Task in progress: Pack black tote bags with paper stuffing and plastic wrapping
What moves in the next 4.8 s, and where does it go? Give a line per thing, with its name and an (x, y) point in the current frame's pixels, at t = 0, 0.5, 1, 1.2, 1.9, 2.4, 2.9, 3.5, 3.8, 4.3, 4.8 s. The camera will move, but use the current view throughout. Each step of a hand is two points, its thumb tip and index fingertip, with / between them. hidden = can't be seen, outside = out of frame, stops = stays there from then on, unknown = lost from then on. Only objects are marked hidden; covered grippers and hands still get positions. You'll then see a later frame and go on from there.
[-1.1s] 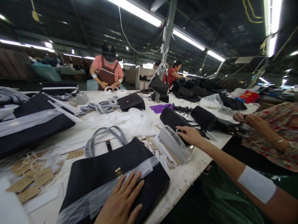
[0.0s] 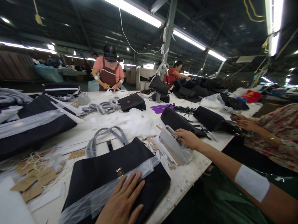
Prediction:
right hand: (180, 139)/(172, 135) (179, 139)/(172, 135) (181, 139)/(177, 137) (181, 137)/(176, 134) (177, 136)/(173, 135) (179, 136)/(174, 135) (177, 136)/(174, 135) (179, 135)/(175, 137) (180, 136)/(179, 138) (177, 135)/(177, 135) (180, 136)/(177, 135)

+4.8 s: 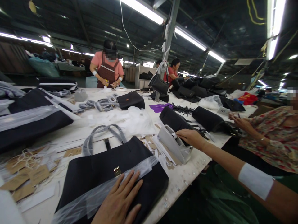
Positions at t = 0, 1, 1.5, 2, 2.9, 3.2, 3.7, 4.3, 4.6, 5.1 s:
right hand: (179, 135)/(176, 135) (176, 134)/(175, 134) (180, 139)/(179, 140) (195, 145)/(194, 146) (211, 156)/(201, 152) (193, 161)/(187, 162) (178, 168)/(175, 164) (153, 164)/(147, 161) (150, 159)/(145, 158) (142, 162)/(138, 161)

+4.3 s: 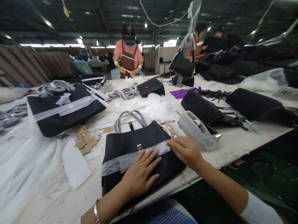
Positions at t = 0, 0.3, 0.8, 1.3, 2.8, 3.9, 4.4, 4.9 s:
left hand: (158, 176)/(162, 159) (158, 177)/(162, 159) (157, 168)/(154, 142) (158, 169)/(157, 147) (160, 165)/(163, 145) (162, 162)/(163, 146) stops
right hand: (171, 146)/(164, 142) (168, 141)/(163, 139) (161, 142)/(157, 140) (160, 140)/(156, 139) (172, 141)/(167, 141) (179, 143)/(172, 144) (178, 152)/(170, 144) (183, 152)/(177, 144)

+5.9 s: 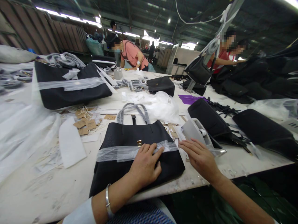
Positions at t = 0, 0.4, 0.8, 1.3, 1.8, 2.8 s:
right hand: (188, 150)/(176, 145) (173, 160)/(170, 148) (210, 136)/(201, 128) (207, 131)/(201, 129) (205, 135)/(197, 130) (205, 132)/(197, 129)

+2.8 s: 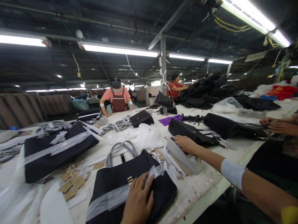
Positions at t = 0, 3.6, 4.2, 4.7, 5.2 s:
left hand: (148, 191)/(154, 175) outside outside outside outside
right hand: (180, 144)/(175, 144) outside outside unknown

